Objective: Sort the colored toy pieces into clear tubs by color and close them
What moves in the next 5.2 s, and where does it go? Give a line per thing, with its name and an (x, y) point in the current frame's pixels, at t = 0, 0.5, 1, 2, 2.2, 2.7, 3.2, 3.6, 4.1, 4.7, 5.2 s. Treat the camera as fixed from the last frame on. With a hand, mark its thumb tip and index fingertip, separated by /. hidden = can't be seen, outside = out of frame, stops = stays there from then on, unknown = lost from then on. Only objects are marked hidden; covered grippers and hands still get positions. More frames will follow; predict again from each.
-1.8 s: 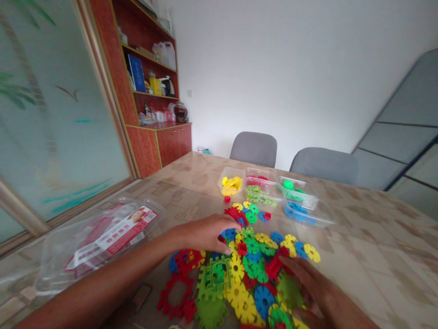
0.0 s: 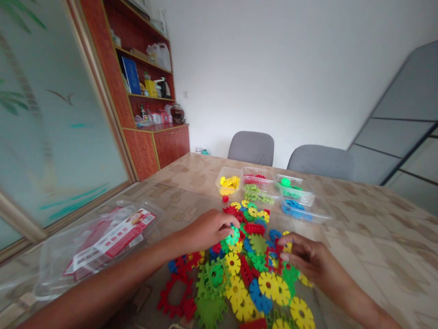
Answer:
green snowflake disc: (232, 236) (226, 238) (224, 239) (221, 235) (219, 237) (218, 234) (226, 235) (225, 237) (224, 238) (222, 237) (227, 239)
green snowflake disc: (290, 277) (294, 295) (288, 290) (291, 252) (280, 267) (278, 245) (276, 249) (264, 268) (279, 254) (281, 256) (292, 295)
left hand: (233, 231)/(240, 234) (226, 232)/(229, 235) (224, 253)/(230, 236) (220, 250)/(231, 233) (218, 253)/(231, 237) (216, 248)/(229, 234) (227, 246)/(237, 232) (226, 254)/(232, 233) (224, 252)/(229, 237) (218, 250)/(227, 234) (224, 253)/(235, 238)
right hand: (279, 253)/(282, 257) (298, 297)/(287, 283) (296, 306)/(284, 279) (290, 249)/(289, 252) (280, 257)/(278, 265) (283, 251)/(272, 241) (278, 247)/(269, 244) (266, 264)/(261, 267) (282, 250)/(275, 251) (280, 252)/(275, 251) (290, 287)/(277, 284)

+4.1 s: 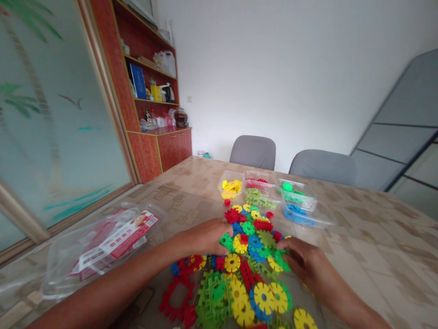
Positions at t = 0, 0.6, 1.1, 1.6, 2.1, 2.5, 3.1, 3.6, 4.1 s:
green snowflake disc: (227, 242) (225, 241) (229, 243) (231, 248) (233, 249) (237, 251) (239, 267) (239, 267) (236, 272)
green snowflake disc: (281, 259) (283, 261) (294, 302) (292, 295) (291, 276) (294, 253) (269, 272) (249, 270) (251, 275)
left hand: (226, 256)/(231, 241) (220, 253)/(229, 238) (226, 257)/(238, 241) (228, 265)/(242, 248) (229, 266)/(243, 249) (234, 269)/(247, 251) (238, 269)/(254, 251) (233, 252)/(243, 245) (233, 250)/(239, 247)
right hand: (284, 255)/(278, 256) (282, 257)/(277, 256) (293, 293)/(280, 290) (301, 312)/(282, 286) (287, 290)/(278, 266) (285, 262)/(284, 257) (267, 272)/(266, 273) (252, 280)/(247, 268) (255, 285)/(245, 273)

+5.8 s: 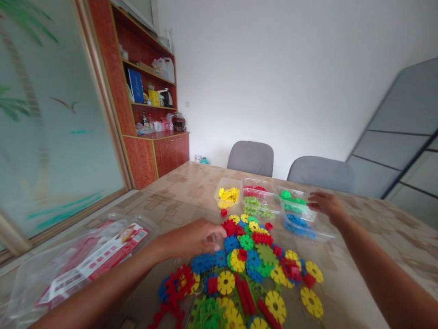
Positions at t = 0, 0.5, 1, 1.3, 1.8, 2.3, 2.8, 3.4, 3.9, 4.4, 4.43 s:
pile of colored toy pieces: (242, 281) (242, 281) (242, 302) (246, 301) (247, 302) (247, 299) (248, 307) stops
green snowflake disc: hidden (211, 325) (211, 325) (214, 322) (218, 319) (225, 299) (226, 270) (248, 237) (243, 237) (255, 268) (257, 277)
green snowflake disc: hidden hidden hidden hidden hidden hidden (260, 272) (269, 275) (301, 309) (294, 289) (295, 292)
left hand: (220, 251)/(228, 243) (208, 274)/(224, 243) outside/(219, 270) (225, 320)/(250, 270) outside/(240, 318) (227, 315)/(231, 307) (229, 272)/(229, 272) (249, 238)/(250, 237) (242, 239)/(249, 235) (257, 269)/(265, 268) (260, 280)/(268, 277)

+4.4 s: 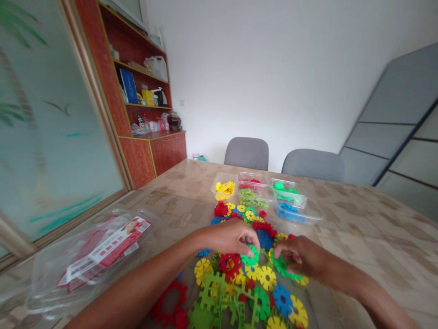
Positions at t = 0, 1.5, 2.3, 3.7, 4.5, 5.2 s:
green snowflake disc: (250, 255) (250, 262) (259, 245) hidden hidden hidden
green snowflake disc: (282, 264) (272, 258) (269, 242) hidden hidden hidden
yellow snowflake disc: hidden hidden hidden (230, 207) (230, 207) (230, 217)
left hand: (252, 256)/(259, 254) (248, 262)/(249, 259) (253, 245)/(254, 244) (225, 205)/(227, 207) (234, 217)/(236, 207) (228, 218)/(235, 219)
right hand: (293, 267)/(279, 264) (271, 252)/(278, 253) (269, 241)/(272, 239) (284, 195)/(281, 196) (252, 219)/(248, 210) (251, 216)/(240, 212)

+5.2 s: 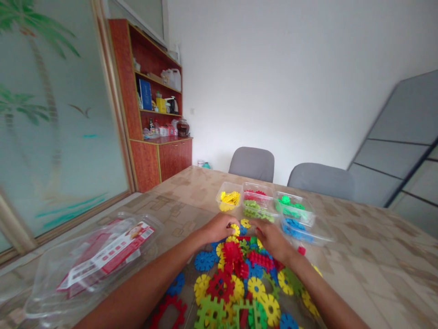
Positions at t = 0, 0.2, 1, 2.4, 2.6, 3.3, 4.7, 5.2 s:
yellow snowflake disc: (234, 229) (233, 231) (230, 238) (221, 252) (223, 250) (230, 244) (260, 256) (244, 217)
yellow snowflake disc: (246, 223) (245, 223) (276, 247) (269, 311) (277, 297) (264, 298) (270, 266) (249, 220)
left hand: (232, 231)/(239, 232) (230, 229)/(236, 233) (231, 240)/(233, 241) (220, 251)/(228, 250) (218, 251)/(222, 251) (226, 244)/(228, 243) (244, 248)/(245, 242) (223, 212)/(222, 208)
right hand: (256, 230)/(245, 225) (246, 226)/(240, 222) (271, 243)/(271, 246) (268, 309)/(268, 305) (273, 296)/(274, 297) (265, 306)/(258, 290) (268, 259)/(269, 256) (246, 212)/(248, 214)

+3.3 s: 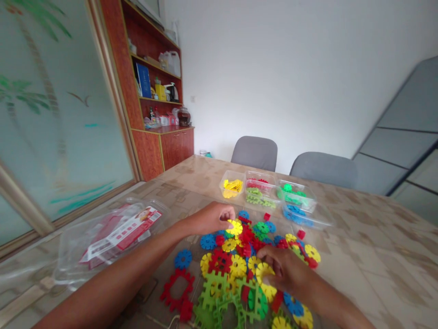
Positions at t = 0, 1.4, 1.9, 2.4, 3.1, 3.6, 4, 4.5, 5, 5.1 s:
yellow snowflake disc: (234, 227) (262, 237) (247, 202) hidden hidden hidden hidden hidden hidden hidden
yellow snowflake disc: (265, 273) (272, 246) (252, 206) hidden hidden hidden hidden hidden hidden hidden
yellow snowflake disc: hidden hidden (228, 245) (228, 245) (229, 245) (213, 246) (209, 258) (208, 264) (212, 264) (213, 263)
yellow snowflake disc: hidden (266, 286) (266, 286) (266, 286) (265, 284) (299, 285) (286, 275) (301, 281) (300, 302) (300, 302)
left hand: (230, 226)/(231, 226) (247, 230)/(248, 225) (227, 197)/(226, 193) (217, 193)/(218, 192) (226, 266)/(239, 244) (218, 242)/(226, 247) (216, 249)/(227, 254) (208, 273)/(218, 259) (203, 274)/(215, 259) (204, 274)/(216, 260)
right hand: (266, 279)/(260, 267) (270, 240)/(271, 238) (249, 198)/(251, 200) unknown

